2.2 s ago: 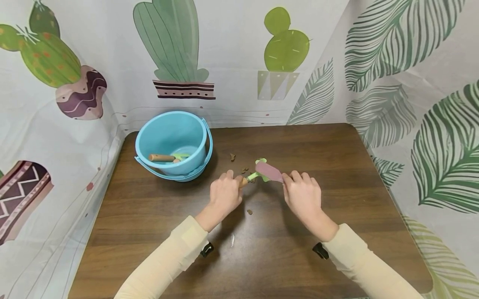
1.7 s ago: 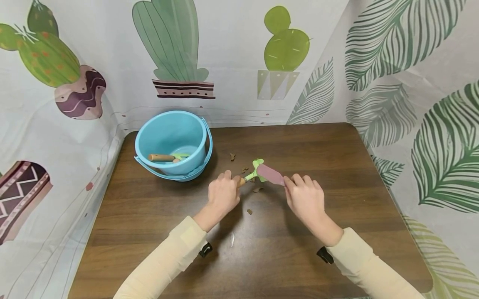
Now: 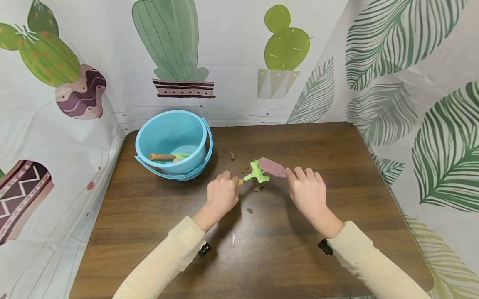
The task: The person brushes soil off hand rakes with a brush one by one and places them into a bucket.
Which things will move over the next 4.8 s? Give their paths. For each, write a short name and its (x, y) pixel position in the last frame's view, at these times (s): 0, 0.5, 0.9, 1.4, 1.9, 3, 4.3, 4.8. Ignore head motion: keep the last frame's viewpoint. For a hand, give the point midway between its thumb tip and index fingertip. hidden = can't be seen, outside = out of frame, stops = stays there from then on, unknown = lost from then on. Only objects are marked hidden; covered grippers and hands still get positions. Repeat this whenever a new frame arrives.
pink brush: (282, 172) (281, 173) (274, 179) (275, 178) (286, 173) (274, 179) (287, 172) (289, 170)
right hand: (292, 171) (290, 173) (284, 178) (285, 177) (295, 172) (282, 180) (296, 171) (299, 173)

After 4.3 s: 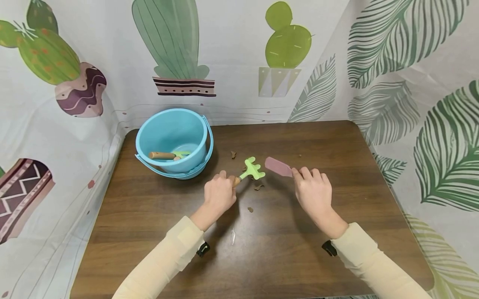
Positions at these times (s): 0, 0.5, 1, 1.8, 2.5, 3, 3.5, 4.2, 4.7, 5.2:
green hand rake with wooden handle: (240, 178) (239, 176) (237, 174) (239, 176) (244, 180) (248, 183) (249, 185) stops
pink brush: (288, 171) (290, 169) (291, 168) (287, 164) (278, 166) (269, 170) (271, 171) (279, 170) (284, 171) (274, 174)
left hand: (232, 186) (233, 185) (233, 182) (238, 184) (247, 189) (253, 191) (253, 194) stops
right hand: (297, 170) (300, 172) (299, 172) (294, 170) (285, 171) (277, 174) (280, 174) (288, 174) (293, 174) (284, 177)

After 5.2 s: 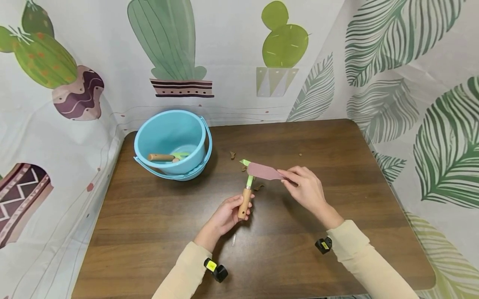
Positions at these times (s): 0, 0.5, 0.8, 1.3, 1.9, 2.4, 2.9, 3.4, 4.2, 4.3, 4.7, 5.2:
green hand rake with wooden handle: (248, 189) (247, 190) (246, 190) (244, 190) (240, 191) (238, 191) (237, 192) (238, 194) (238, 197) stops
pink brush: (273, 174) (275, 173) (277, 172) (279, 172) (284, 170) (283, 170) (281, 169) (279, 170) (273, 175) (275, 175) stops
left hand: (252, 198) (251, 199) (249, 199) (247, 198) (243, 200) (240, 200) (239, 200) (238, 201) (238, 203) stops
right hand: (283, 177) (284, 176) (286, 176) (288, 175) (294, 174) (293, 173) (291, 173) (288, 173) (283, 178) (284, 178) (286, 177) (288, 177)

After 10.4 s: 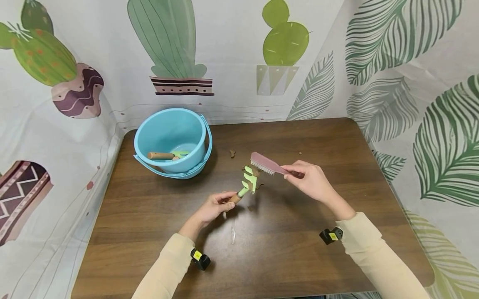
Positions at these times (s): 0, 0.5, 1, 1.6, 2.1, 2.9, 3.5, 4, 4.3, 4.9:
pink brush: (277, 168) (274, 172) (277, 175) (281, 176) (274, 169) (275, 174) (280, 178) (280, 171) (272, 169) (275, 172)
right hand: (285, 173) (283, 177) (287, 179) (290, 180) (282, 174) (285, 179) (290, 182) (288, 176) (282, 175) (283, 177)

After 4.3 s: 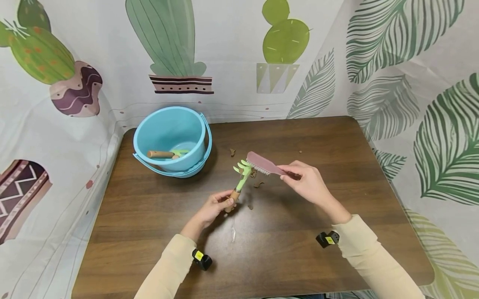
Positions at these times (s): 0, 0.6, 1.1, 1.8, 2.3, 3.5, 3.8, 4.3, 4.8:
green hand rake with wooden handle: (237, 191) (235, 188) (234, 191) (235, 192) (234, 188) (229, 183) stops
left hand: (237, 197) (237, 195) (236, 196) (234, 197) (233, 193) (228, 188) stops

